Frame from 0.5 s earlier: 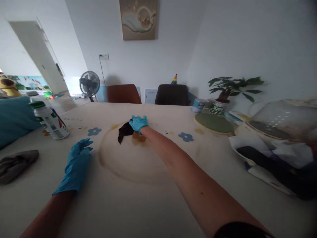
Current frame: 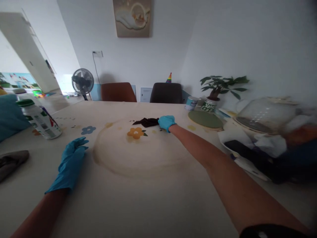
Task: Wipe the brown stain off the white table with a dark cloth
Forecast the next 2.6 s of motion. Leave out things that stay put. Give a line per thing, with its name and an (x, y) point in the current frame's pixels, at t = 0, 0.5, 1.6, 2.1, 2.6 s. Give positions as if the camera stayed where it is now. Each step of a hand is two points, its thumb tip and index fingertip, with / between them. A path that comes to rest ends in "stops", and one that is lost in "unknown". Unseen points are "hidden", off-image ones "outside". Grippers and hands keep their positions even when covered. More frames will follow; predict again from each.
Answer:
black cleaning cloth: (148, 122) (170, 131) (172, 133) (157, 124) hidden
right hand: (157, 129)/(159, 124) (185, 137)/(184, 138) (180, 132)/(174, 128) (149, 123)/(151, 118) unknown

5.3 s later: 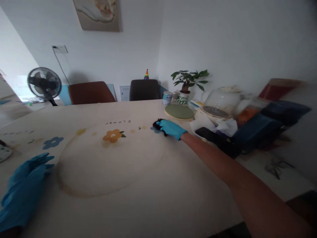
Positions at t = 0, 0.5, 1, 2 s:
black cleaning cloth: hidden (133, 116) (105, 141) hidden

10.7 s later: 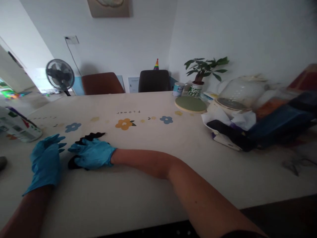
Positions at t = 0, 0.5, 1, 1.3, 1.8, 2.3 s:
black cleaning cloth: (87, 147) (123, 156) (123, 146) (85, 160) (68, 142) (100, 175)
left hand: (61, 147)/(59, 139) (60, 147)/(59, 138) (62, 146)/(60, 137) (56, 145)/(50, 137) (46, 149)/(36, 140) unknown
right hand: (75, 162)/(72, 160) (128, 157)/(112, 158) (127, 154)/(118, 140) (90, 175)/(77, 168) (69, 147)/(65, 145) (112, 173)/(98, 182)

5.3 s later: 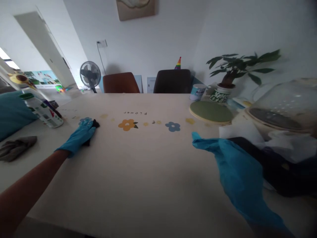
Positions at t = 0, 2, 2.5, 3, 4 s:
black cleaning cloth: (92, 130) hidden (148, 136) (190, 157) hidden

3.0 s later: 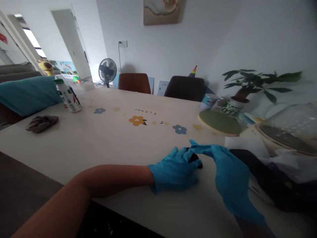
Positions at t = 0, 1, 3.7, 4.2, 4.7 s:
black cleaning cloth: (193, 159) hidden (182, 114) (190, 127) (203, 147)
right hand: (209, 151)/(198, 151) (202, 151)/(186, 154) (215, 150)/(194, 155) (234, 146)/(217, 149) (244, 151)/(228, 148)

